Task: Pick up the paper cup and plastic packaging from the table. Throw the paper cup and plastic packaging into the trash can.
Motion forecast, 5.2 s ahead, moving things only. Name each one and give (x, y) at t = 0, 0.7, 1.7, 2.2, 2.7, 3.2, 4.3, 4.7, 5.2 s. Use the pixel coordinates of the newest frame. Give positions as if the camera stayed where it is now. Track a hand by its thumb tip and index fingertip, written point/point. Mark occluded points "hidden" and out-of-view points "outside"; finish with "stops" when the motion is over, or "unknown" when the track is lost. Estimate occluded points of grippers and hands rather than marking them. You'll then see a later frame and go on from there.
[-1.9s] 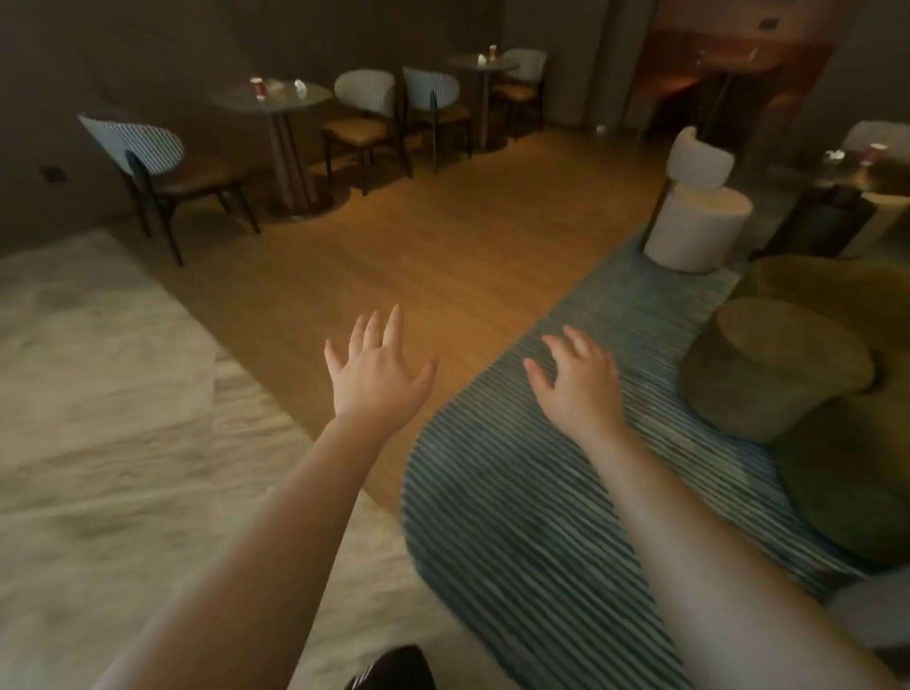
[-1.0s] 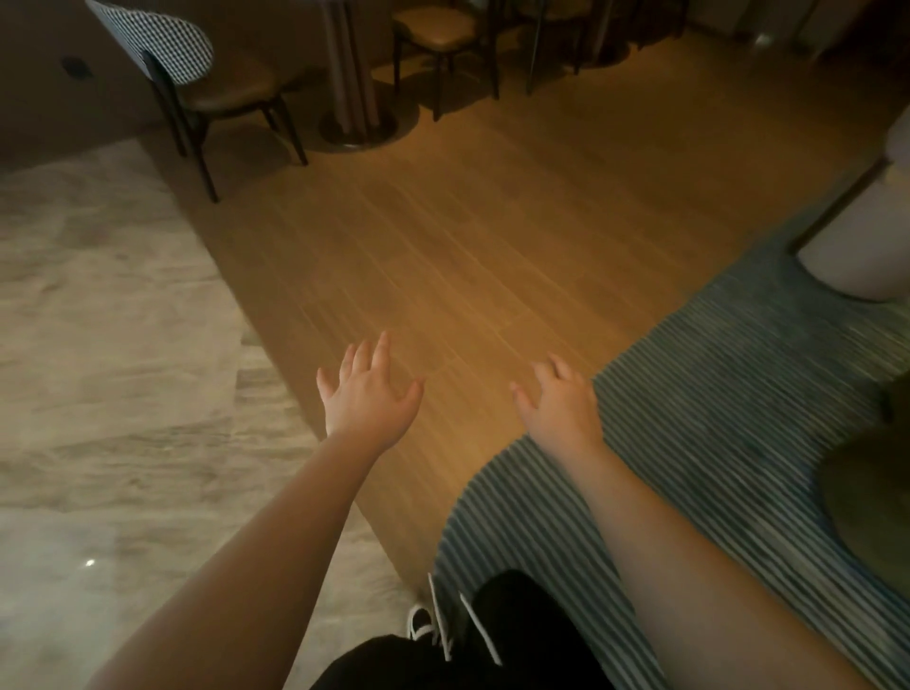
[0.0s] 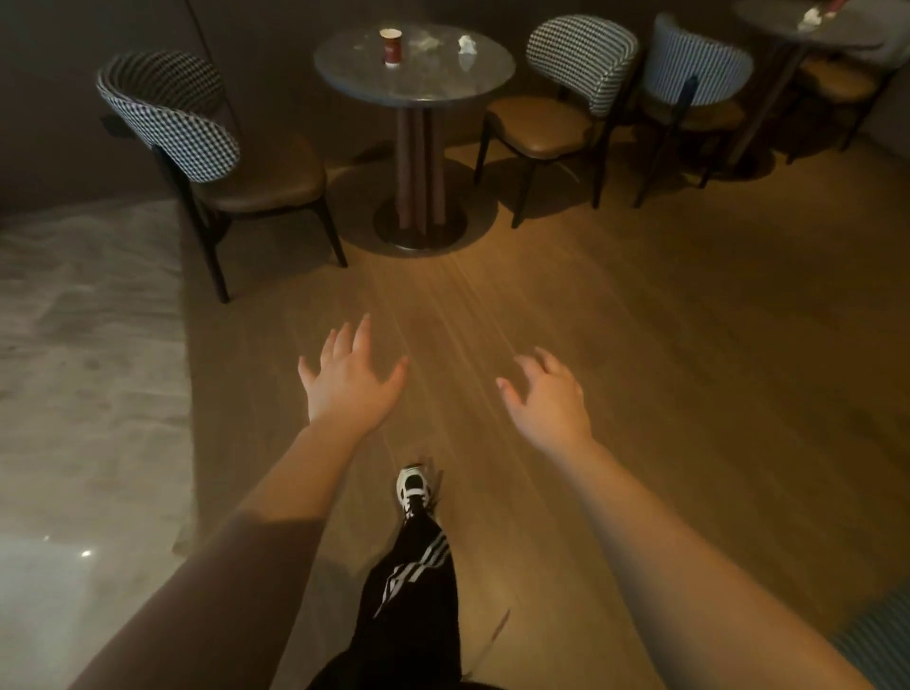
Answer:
red paper cup: (391, 47) (391, 47) (391, 47) (394, 42) (401, 22) (412, 21) (492, 50) (497, 109) (463, 227)
crumpled clear plastic packaging with tissue: (425, 43) (425, 43) (425, 43) (425, 43) (434, 28) (458, 50) (529, 77) (489, 145) (397, 256)
left hand: (403, 355)/(365, 311) (389, 98)/(368, 77) (407, 34)/(386, 13) (403, 45)/(393, 29) (410, 24)/(399, 8) (421, 25)/(411, 7) (492, 53)/(502, 41) (485, 108)/(510, 99) (443, 217)/(477, 216)
right hand: (501, 375)/(517, 355) (453, 106)/(465, 103) (446, 35)/(454, 38) (418, 41)/(423, 25) (441, 20)/(438, 18) (454, 51)/(463, 41) (517, 73)/(530, 76) (478, 138)/(486, 150) (391, 245)/(388, 262)

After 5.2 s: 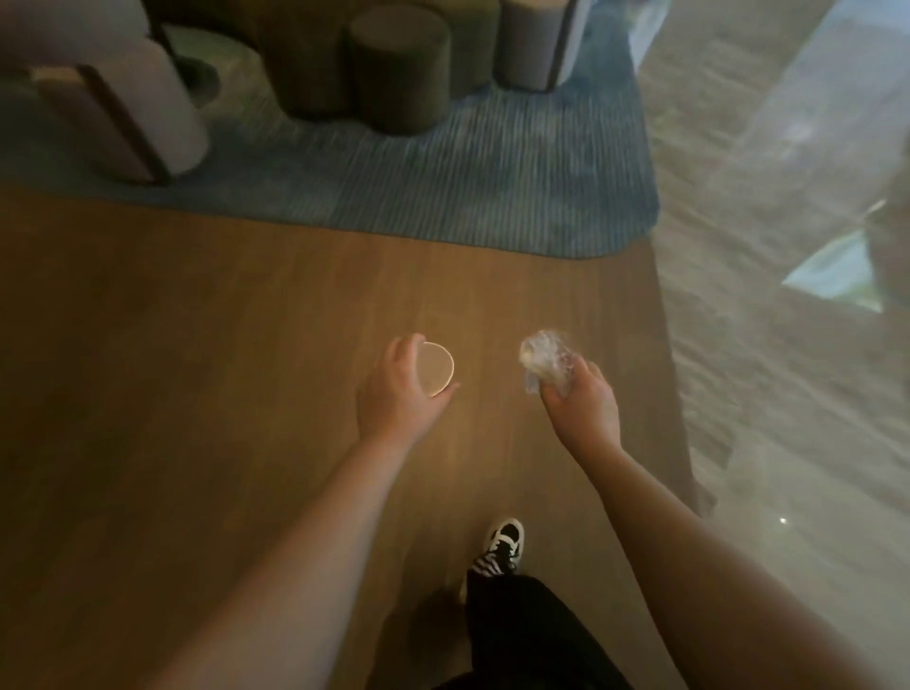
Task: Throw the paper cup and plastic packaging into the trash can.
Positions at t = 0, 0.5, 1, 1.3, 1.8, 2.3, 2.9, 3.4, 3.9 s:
red paper cup: (434, 368) (580, 197) (622, 69) (656, 28) outside outside outside outside outside
crumpled clear plastic packaging with tissue: (545, 360) (668, 208) (693, 74) (714, 41) outside outside outside outside outside
left hand: (456, 387)/(423, 343) (597, 211)/(576, 176) (634, 75)/(620, 51) (667, 34)/(655, 13) outside outside outside outside outside
right hand: (547, 377)/(559, 358) (667, 221)/(675, 214) (692, 84)/(698, 79) (713, 47)/(718, 47) outside outside outside outside outside

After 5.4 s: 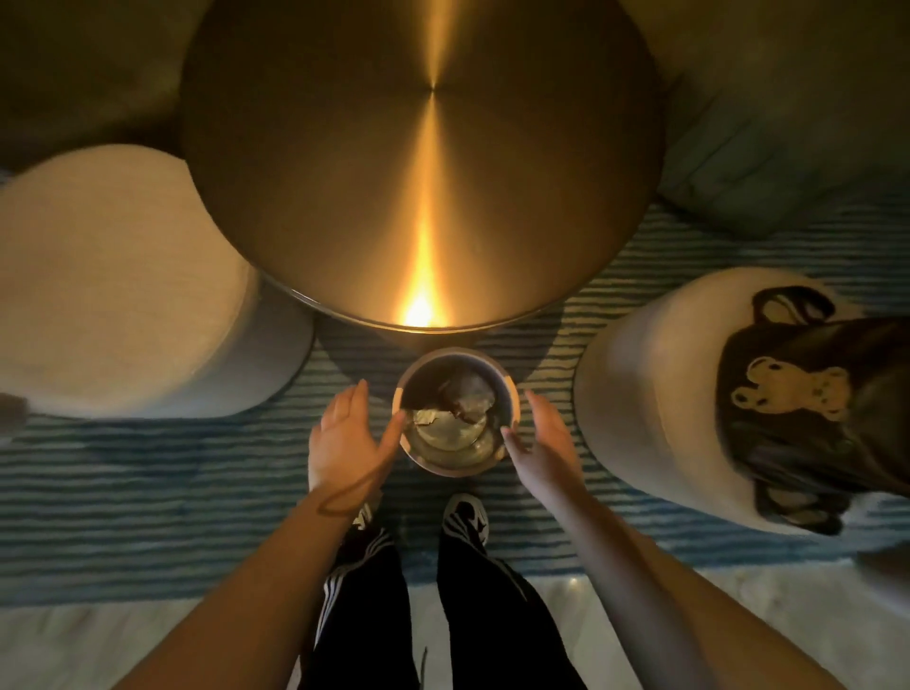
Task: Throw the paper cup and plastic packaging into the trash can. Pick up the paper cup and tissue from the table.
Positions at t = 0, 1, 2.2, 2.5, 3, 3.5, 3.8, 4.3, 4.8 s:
left hand: (400, 409)/(361, 378) outside outside outside outside outside outside outside outside
right hand: (501, 426)/(524, 389) outside outside outside outside outside outside outside outside

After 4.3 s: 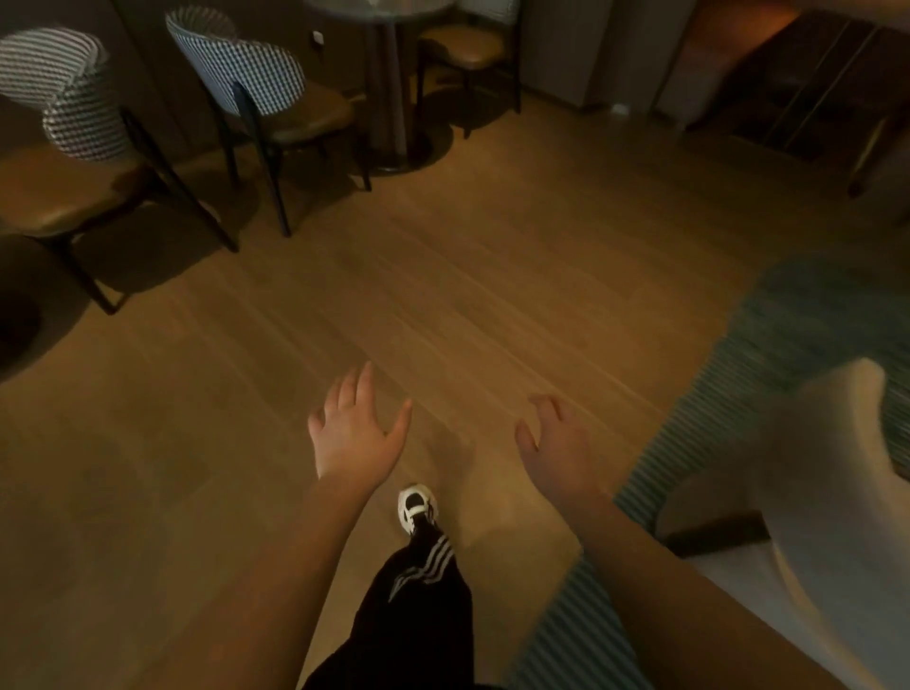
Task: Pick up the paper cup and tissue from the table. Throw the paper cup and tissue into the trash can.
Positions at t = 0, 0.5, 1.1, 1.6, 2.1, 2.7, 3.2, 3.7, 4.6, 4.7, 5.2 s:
red paper cup: hidden outside outside outside outside outside outside outside (482, 22) (477, 33) (383, 118)
crumpled white tissue: hidden outside outside outside outside (377, 7) outside outside outside (462, 11) (419, 91)
left hand: (408, 399)/(368, 364) (388, 142)/(362, 130) (389, 16)/(370, 10) outside outside outside outside outside outside outside/(484, 0) (427, 78)/(427, 80)
right hand: (520, 421)/(528, 397) (466, 170)/(474, 165) (437, 33)/(441, 32) outside outside outside outside outside (473, 6)/(493, 0) (470, 17)/(487, 13) (392, 101)/(384, 102)

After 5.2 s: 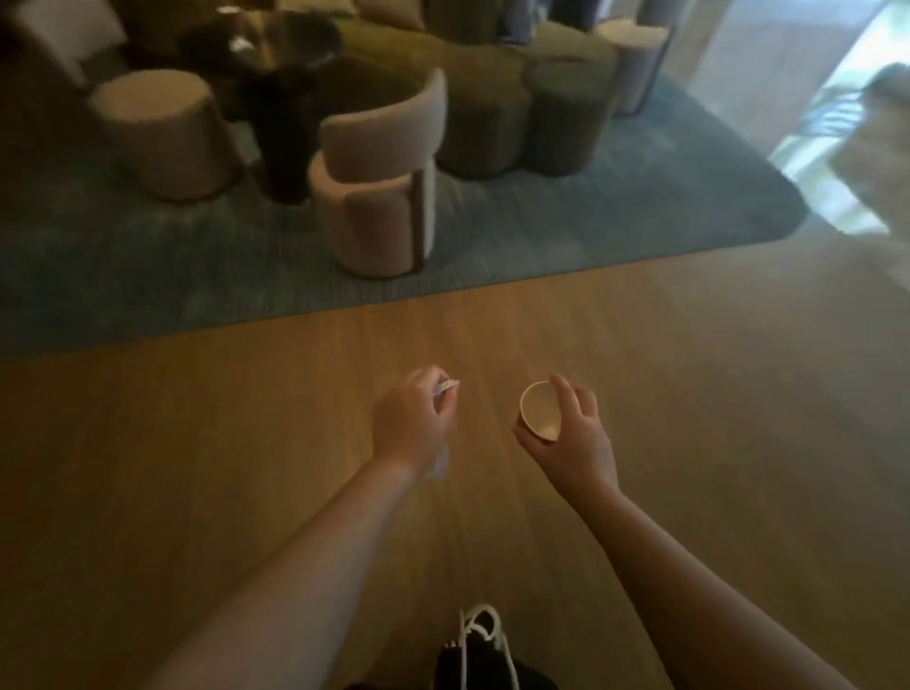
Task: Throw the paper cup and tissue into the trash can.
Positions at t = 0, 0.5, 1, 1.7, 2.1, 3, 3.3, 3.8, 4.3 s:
red paper cup: (540, 410) (659, 342) (650, 234) (780, 188) (839, 175) outside outside outside outside
crumpled white tissue: (439, 452) (561, 337) (566, 217) (696, 173) (763, 159) (870, 106) outside outside outside
left hand: (453, 383)/(446, 398) (593, 284)/(581, 296) (600, 181)/(590, 189) (734, 144)/(724, 150) (801, 131)/(791, 137) (899, 83)/(891, 87) outside outside outside
right hand: (513, 427)/(552, 373) (634, 344)/(684, 314) (629, 228)/(674, 214) (763, 182)/(807, 174) (823, 167)/(866, 161) outside outside outside outside

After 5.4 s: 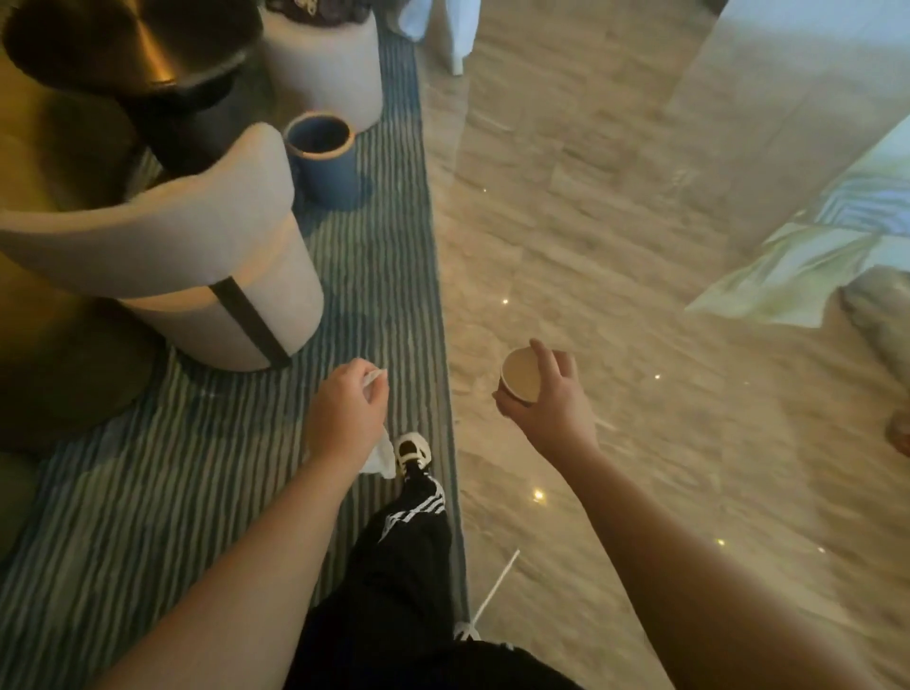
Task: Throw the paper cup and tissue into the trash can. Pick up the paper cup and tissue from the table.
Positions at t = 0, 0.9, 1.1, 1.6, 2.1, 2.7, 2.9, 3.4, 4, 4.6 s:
red paper cup: (520, 376) (391, 50) (368, 24) (346, 33) (330, 92) (321, 107) (321, 107) hidden hidden hidden
crumpled white tissue: (380, 452) (317, 109) (309, 73) (312, 54) (303, 104) (298, 102) (298, 102) hidden hidden hidden
left hand: (381, 373)/(376, 385) (304, 53)/(304, 64) (293, 24)/(294, 29) (297, 21)/(299, 27) (312, 98)/(292, 94) (289, 49)/(272, 51) (284, 18)/(266, 27) (276, 23)/(243, 28) (270, 182)/(253, 222) (163, 473)/(145, 562)
right hand: (495, 390)/(533, 336) (374, 45)/(387, 16) (356, 17)/outside (337, 20)/(339, 5) (320, 84)/(322, 68) (313, 46)/(316, 43) (305, 16)/(304, 10) (288, 16)/(274, 10) (245, 168)/(216, 178) (109, 418)/(66, 436)

